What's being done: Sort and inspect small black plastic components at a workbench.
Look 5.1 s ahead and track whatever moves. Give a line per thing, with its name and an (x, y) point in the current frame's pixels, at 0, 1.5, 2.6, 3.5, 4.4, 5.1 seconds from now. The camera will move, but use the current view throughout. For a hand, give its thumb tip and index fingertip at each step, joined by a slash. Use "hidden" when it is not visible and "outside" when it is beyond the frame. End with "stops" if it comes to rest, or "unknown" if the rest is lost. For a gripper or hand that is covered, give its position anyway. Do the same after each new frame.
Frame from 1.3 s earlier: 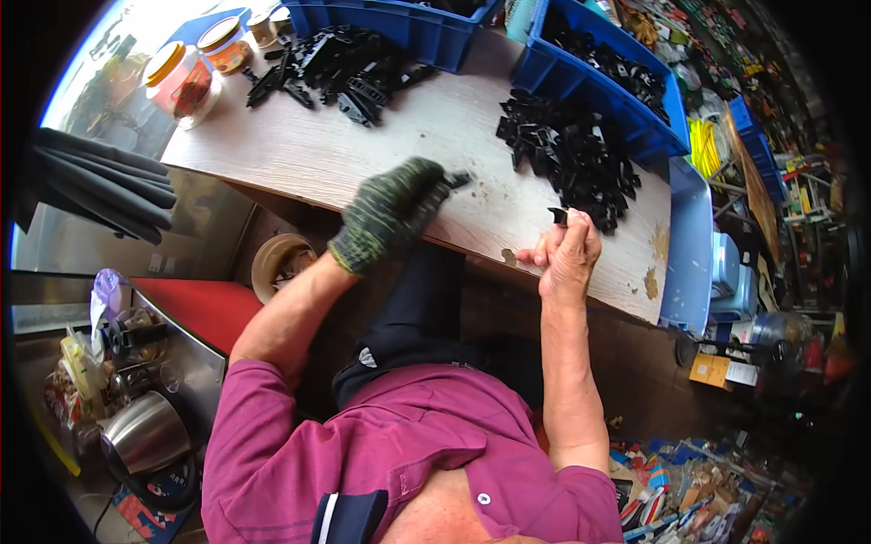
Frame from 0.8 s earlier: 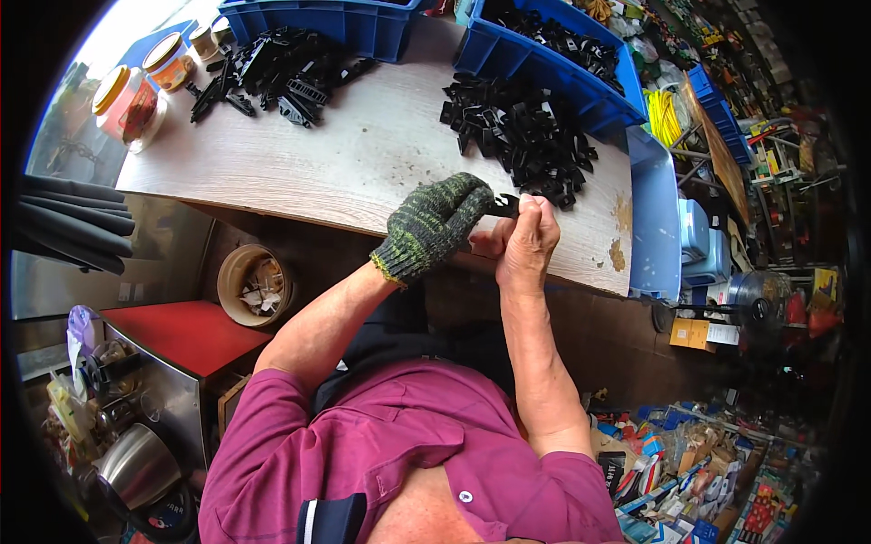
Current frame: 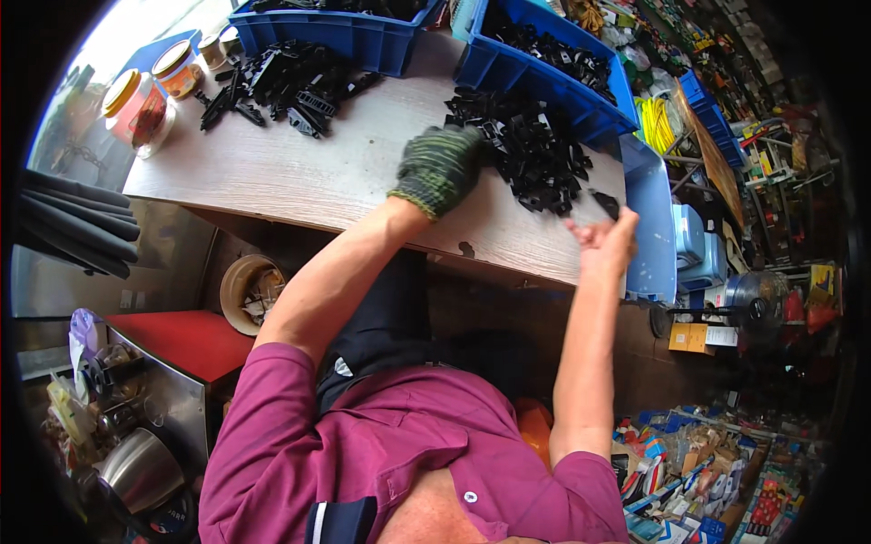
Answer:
small black plastic clip: hidden (512, 200) (513, 203) (514, 208) (619, 218) hidden
long black plastic piece: hidden hidden (303, 123) (498, 221) (608, 210) hidden
left hand: (477, 153)/(476, 145) (334, 131)/(323, 117) (292, 126)/(281, 121) (478, 219)/(479, 206) (494, 210)/(493, 190) (508, 226)/(510, 200)
right hand: (625, 209)/(613, 222) (525, 189)/(510, 209) (526, 193)/(514, 211) (531, 195)/(508, 200) (634, 213)/(620, 211) (539, 201)/(539, 212)

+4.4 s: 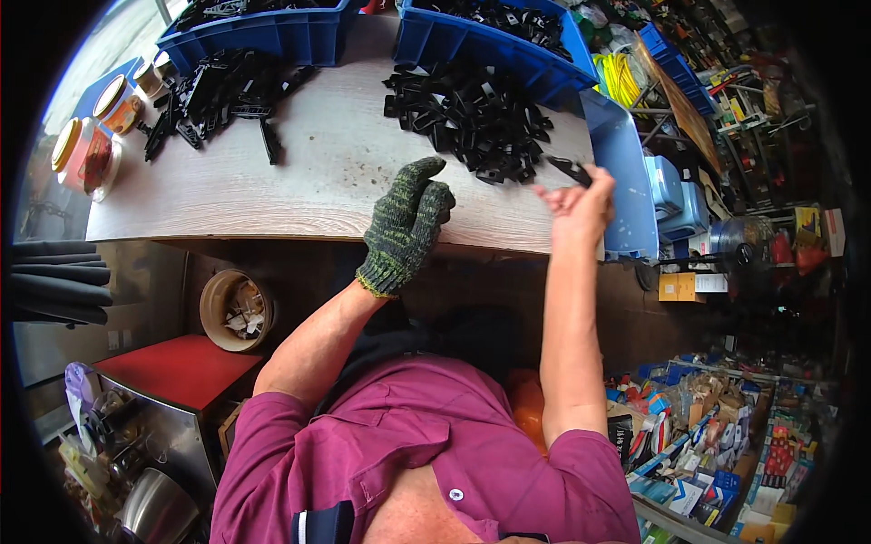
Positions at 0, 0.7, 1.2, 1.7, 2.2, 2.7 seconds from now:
long black plastic piece: (271, 141) (271, 141) (271, 141) (271, 141) (279, 146) (287, 151)
left hand: (442, 189)/(439, 167) (462, 202)/(460, 174) (500, 209)/(490, 185) (483, 181)/(484, 160) (313, 155)/(323, 124) (276, 140)/(268, 128)
right hand: (598, 168)/(583, 168) (494, 170)/(496, 181) (506, 172)/(497, 181) (497, 164)/(484, 181) (505, 170)/(490, 202) (495, 172)/(485, 196)

